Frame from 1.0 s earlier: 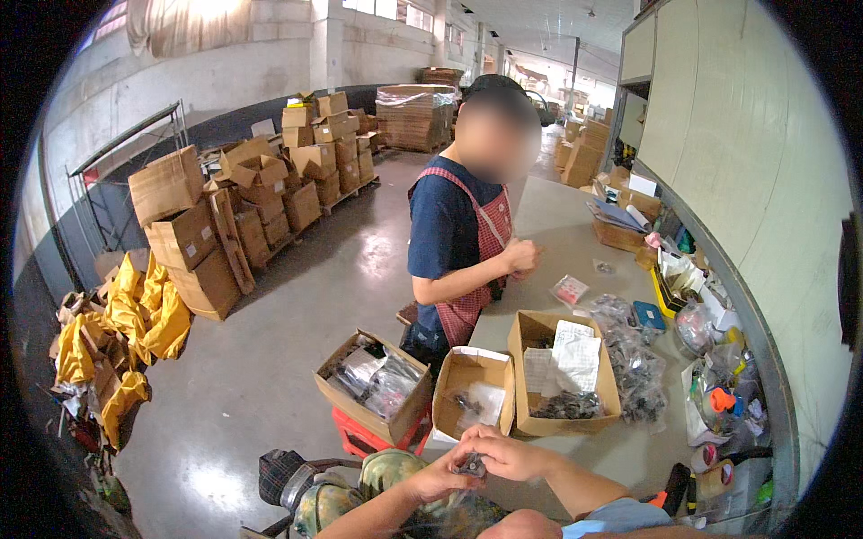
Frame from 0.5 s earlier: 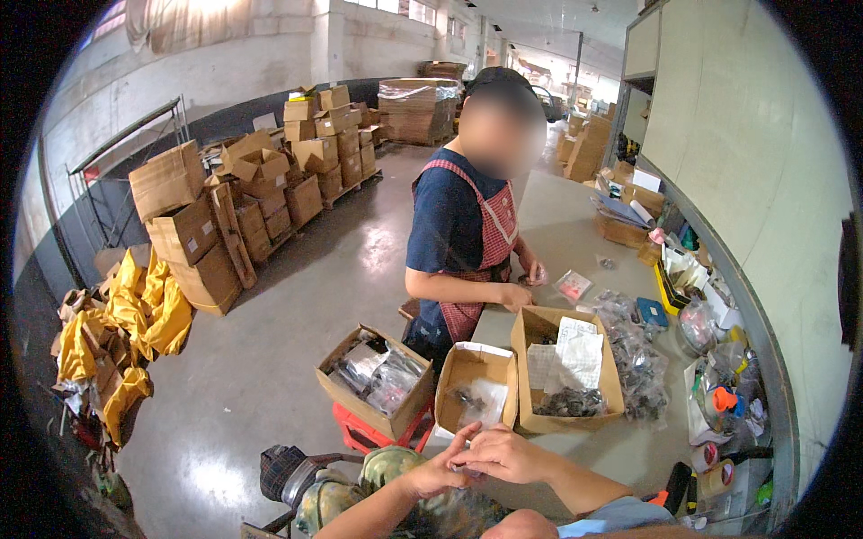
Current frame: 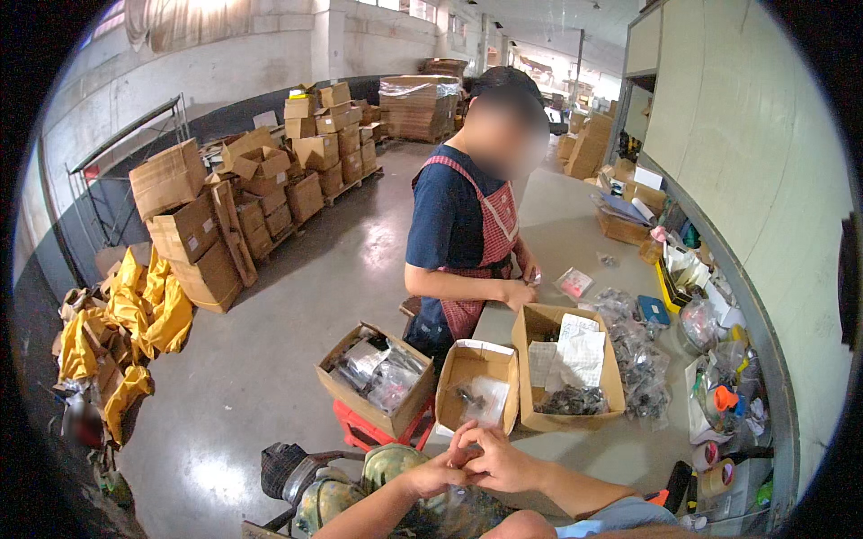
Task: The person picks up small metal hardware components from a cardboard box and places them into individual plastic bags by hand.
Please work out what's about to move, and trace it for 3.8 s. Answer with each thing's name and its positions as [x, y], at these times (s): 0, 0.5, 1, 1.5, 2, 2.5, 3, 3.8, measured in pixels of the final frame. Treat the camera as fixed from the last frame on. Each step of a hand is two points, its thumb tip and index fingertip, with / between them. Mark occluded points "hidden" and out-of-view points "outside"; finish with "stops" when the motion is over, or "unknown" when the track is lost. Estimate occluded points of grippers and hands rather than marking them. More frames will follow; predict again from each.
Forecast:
small clear plastic bag: [462, 478] [472, 447] [471, 448] [507, 437] hidden hidden hidden hidden
small clear plastic bag: hidden hidden hidden hidden [481, 416] [477, 419] [452, 418] [470, 435]
left hand: [466, 485]/[477, 427] [468, 438]/[469, 433] [468, 443]/[467, 445] [459, 433]/[461, 428] [479, 461]/[477, 450] [460, 439]/[454, 435] [458, 437]/[455, 433] [471, 443]/[467, 436]
right hand: [470, 478]/[468, 470] [476, 445]/[480, 438] [477, 448]/[480, 443] [527, 427]/[532, 429] [504, 402]/[507, 397] [483, 410]/[490, 409] [478, 437]/[476, 414] [484, 434]/[482, 425]

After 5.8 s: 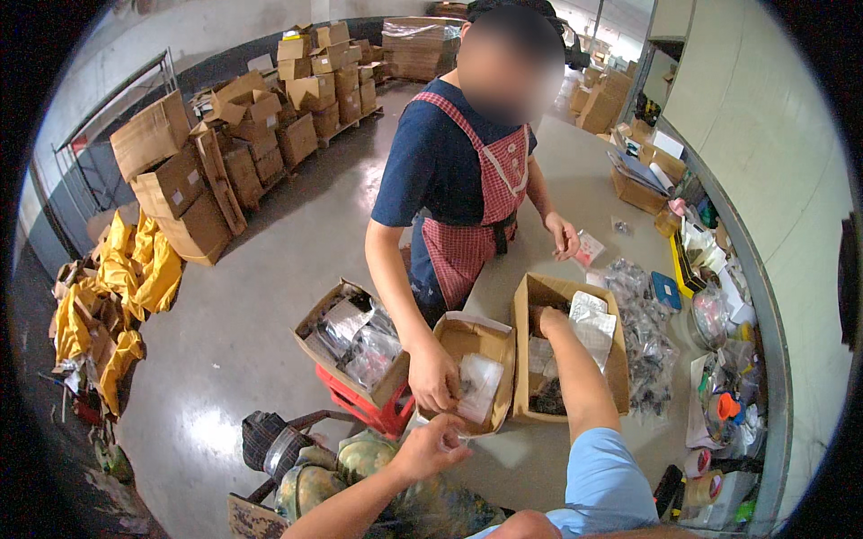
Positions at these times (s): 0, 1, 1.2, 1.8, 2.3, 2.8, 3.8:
small clear plastic bag: [453, 434] [462, 461] [453, 469] [437, 488] [437, 492] [461, 444] [468, 442]
small dark metal hardware piece: hidden [488, 448] [452, 464] [448, 467] [457, 458] [465, 449] [464, 447]
left hand: [466, 452]/[459, 425] [483, 483]/[496, 451] [479, 485]/[490, 453] [460, 486]/[488, 457] [469, 480]/[489, 428] [458, 429]/[462, 424] [441, 422]/[442, 423]
right hand: [543, 324]/[542, 317] [475, 429]/[472, 414] [440, 463]/[430, 451] [478, 468]/[466, 464] [454, 484]/[447, 461] [475, 442]/[483, 435] [490, 447]/[500, 443]

